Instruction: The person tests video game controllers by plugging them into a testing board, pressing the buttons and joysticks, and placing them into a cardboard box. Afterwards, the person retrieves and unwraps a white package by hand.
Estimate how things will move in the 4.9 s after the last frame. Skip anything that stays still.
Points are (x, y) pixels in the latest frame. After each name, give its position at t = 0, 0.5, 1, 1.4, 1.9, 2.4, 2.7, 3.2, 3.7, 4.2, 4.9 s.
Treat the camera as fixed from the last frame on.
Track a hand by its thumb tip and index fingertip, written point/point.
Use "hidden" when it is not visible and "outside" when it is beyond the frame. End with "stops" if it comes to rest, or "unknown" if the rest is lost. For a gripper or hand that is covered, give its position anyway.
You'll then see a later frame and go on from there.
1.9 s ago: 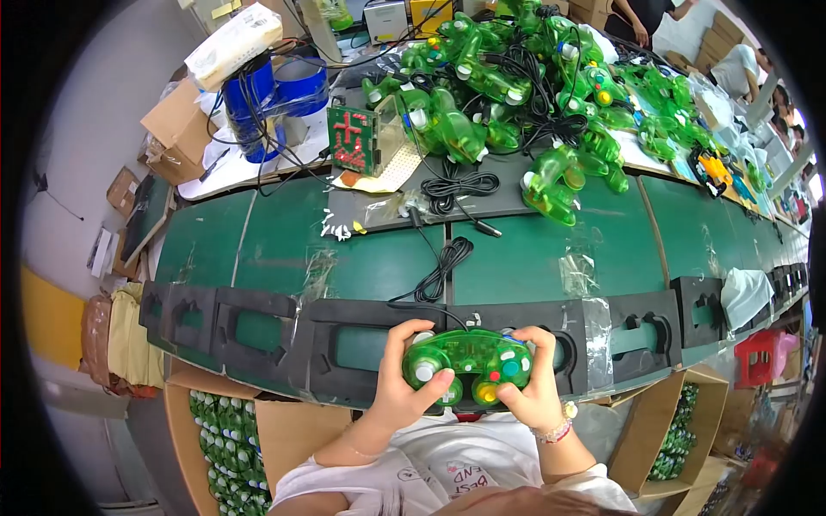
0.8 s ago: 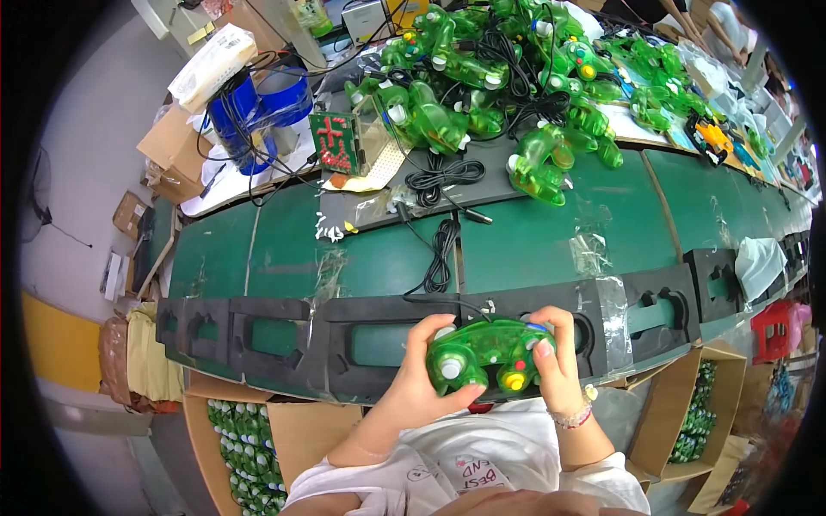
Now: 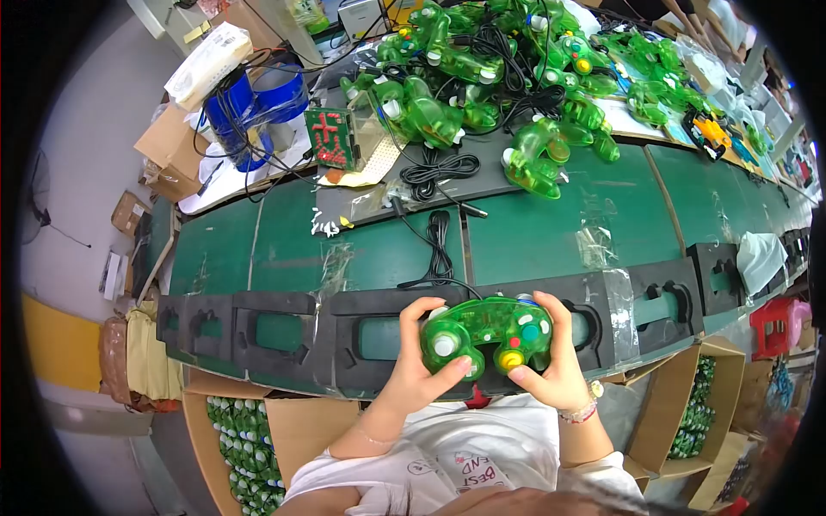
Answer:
translucent green wired game controller: (487, 328) (466, 339) (461, 332) (463, 332) (470, 334) (481, 336) (444, 348) (392, 358) (419, 366) (422, 381) (383, 364)
left hand: (472, 360)/(435, 299) (453, 383)/(414, 310) (443, 370)/(404, 306) (450, 368)/(407, 306) (458, 365)/(423, 306) (455, 363)/(432, 300) (395, 354)/(407, 309) (347, 360)/(366, 318) (413, 384)/(395, 332) (418, 400)/(396, 347) (351, 380)/(351, 312)
right hand: (506, 370)/(540, 291) (486, 373)/(519, 300) (479, 371)/(512, 300) (475, 378)/(508, 299) (485, 376)/(527, 289) (498, 380)/(554, 287) (462, 408)/(514, 304) (431, 414)/(432, 314) (414, 236)/(425, 225) (411, 219)/(428, 228) (417, 340)/(424, 324)

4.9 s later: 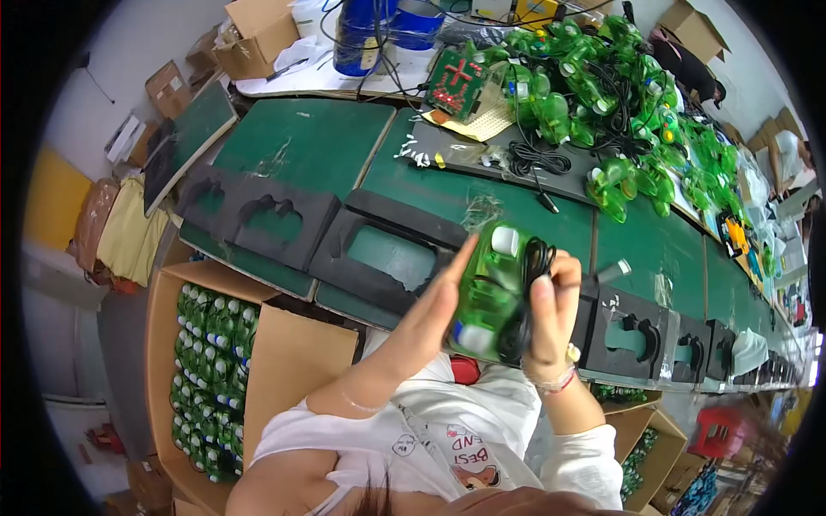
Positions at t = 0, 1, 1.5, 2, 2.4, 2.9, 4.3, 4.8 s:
translucent green wired game controller: (490, 293) (380, 301) (175, 426) (232, 472) hidden hidden hidden hidden
translucent green wired game controller: (612, 186) (612, 186) (612, 186) (612, 186) (612, 186) (612, 186) (627, 148) (620, 143)
left hand: (469, 295)/(471, 234) (383, 348)/(334, 283) (191, 444)/(162, 427) (240, 484)/(219, 470) (221, 478)/(213, 469) (194, 262)/(190, 236) (525, 120)/(538, 85) (546, 184)/(569, 162)
right hand: (532, 280)/(537, 269) (415, 358)/(419, 308) (376, 358)/(366, 340) (382, 353)/(377, 345) (403, 363)/(396, 356) (600, 223)/(631, 173) (625, 175)/(627, 163) (557, 213)/(567, 184)

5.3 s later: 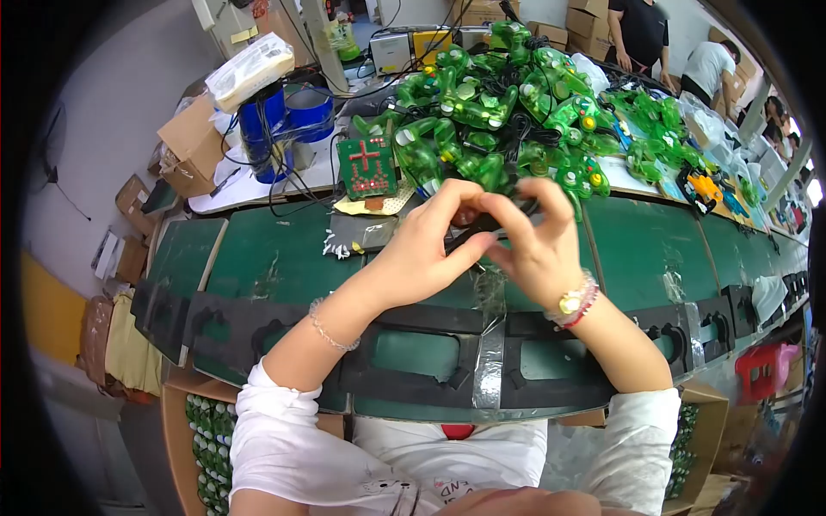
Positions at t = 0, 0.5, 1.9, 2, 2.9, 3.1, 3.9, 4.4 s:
translucent green wired game controller: (423, 160) (447, 202) (356, 427) (356, 450) (389, 402) (395, 401) (426, 364) (447, 369)
left hand: (485, 241)/(484, 206) (375, 192)/(361, 140) (294, 430)/(320, 384) (294, 451)/(323, 402) (355, 418)/(346, 375) (359, 417)/(352, 375) (392, 384)/(369, 336) (431, 377)/(406, 348)
right hand: (492, 240)/(488, 196) (638, 201)/(626, 228) (622, 246)/(606, 221) (519, 231)/(512, 230) (396, 247)/(413, 255) (404, 256)/(412, 219) (446, 388)/(454, 325) (480, 371)/(484, 345)

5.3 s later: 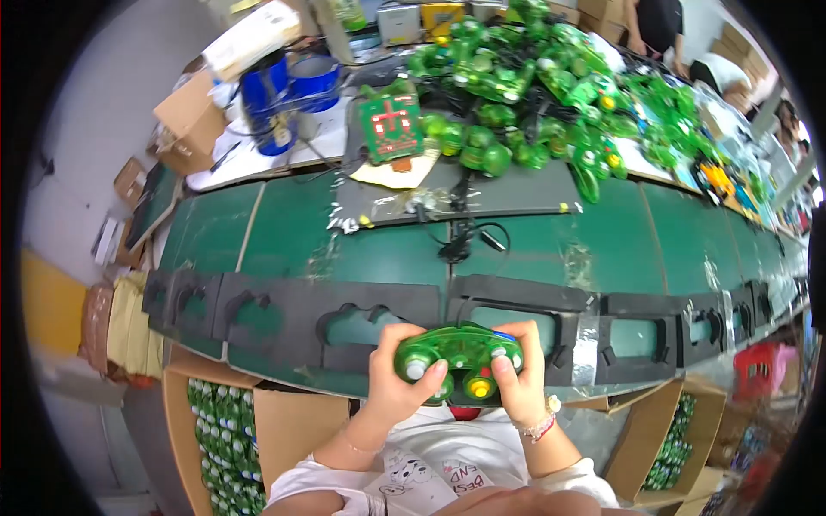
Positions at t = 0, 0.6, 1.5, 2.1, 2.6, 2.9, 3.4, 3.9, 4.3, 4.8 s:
translucent green wired game controller: (460, 356) (464, 353) (469, 381) (463, 386) (456, 387) (459, 393) (473, 396) (461, 378) stops
left hand: (447, 365)/(421, 336) (450, 365)/(421, 310) (458, 402)/(425, 347) (448, 399)/(428, 350) (441, 399)/(417, 352) (454, 414)/(413, 370) (467, 438)/(427, 386) (453, 416)/(414, 340) stops
right hand: (488, 359)/(502, 332) (500, 369)/(517, 326) (516, 381)/(519, 338) (489, 400)/(500, 348) (491, 404)/(506, 349) (470, 410)/(516, 341) (476, 409)/(524, 328) (478, 419)/(518, 337) (477, 422)/(515, 344) (477, 421)/(520, 338)

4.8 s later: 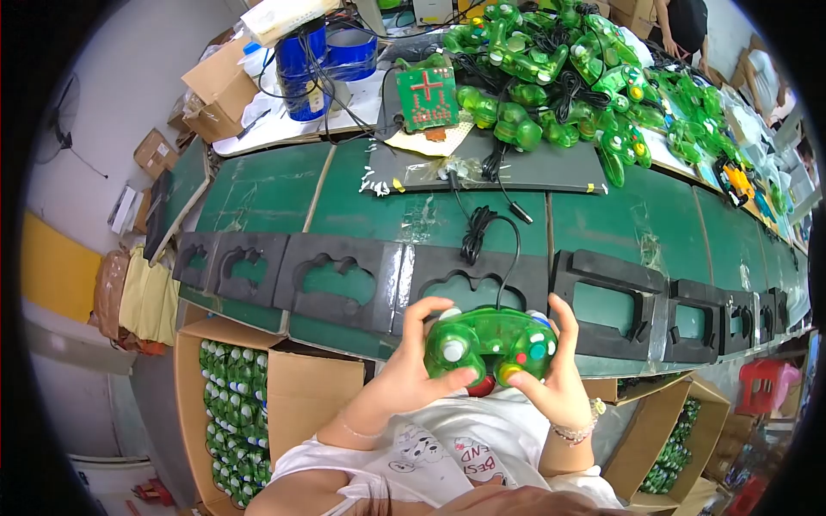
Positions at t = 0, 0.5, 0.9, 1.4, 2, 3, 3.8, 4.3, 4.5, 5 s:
translucent green wired game controller: (490, 338) (468, 334) (478, 336) (433, 318) (427, 340) (400, 349) (277, 387) (306, 418) (321, 426) (225, 422)
left hand: (473, 375)/(446, 302) (458, 353)/(433, 296) (439, 342)/(443, 296) (384, 312)/(404, 284) (416, 347)/(405, 302) (427, 425)/(386, 297) (288, 394)/(274, 400) (303, 415)/(278, 441) (323, 422)/(308, 458) (234, 444)/(210, 434)
right hand: (501, 383)/(547, 303) (483, 385)/(518, 298) (484, 393)/(529, 299) (472, 280)/(483, 216) (462, 217)/(475, 235) (401, 379)/(395, 359) (276, 439)/(277, 316) (405, 455)/(334, 350) (418, 462)/(353, 353) (344, 442)/(309, 380)

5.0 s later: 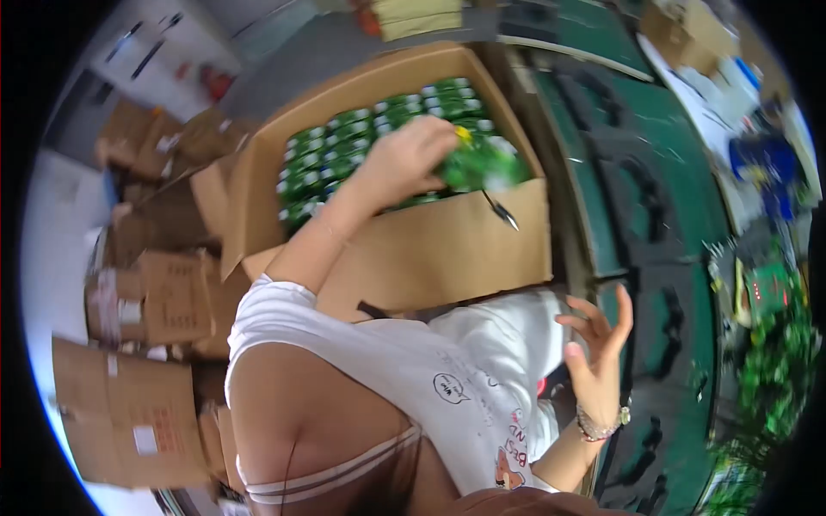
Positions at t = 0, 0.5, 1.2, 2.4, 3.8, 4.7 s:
translucent green wired game controller: (475, 161) (283, 214) (306, 222) (303, 230) hidden hidden
left hand: (438, 175)/(448, 143) (269, 233)/(262, 212) (296, 243)/(294, 214) (301, 232)/(305, 221) (554, 251)/(562, 244) (706, 312)/(706, 294)
right hand: (564, 345)/(616, 287) (543, 277)/(559, 243) (557, 286)/(565, 263) (563, 290)/(561, 279) unknown

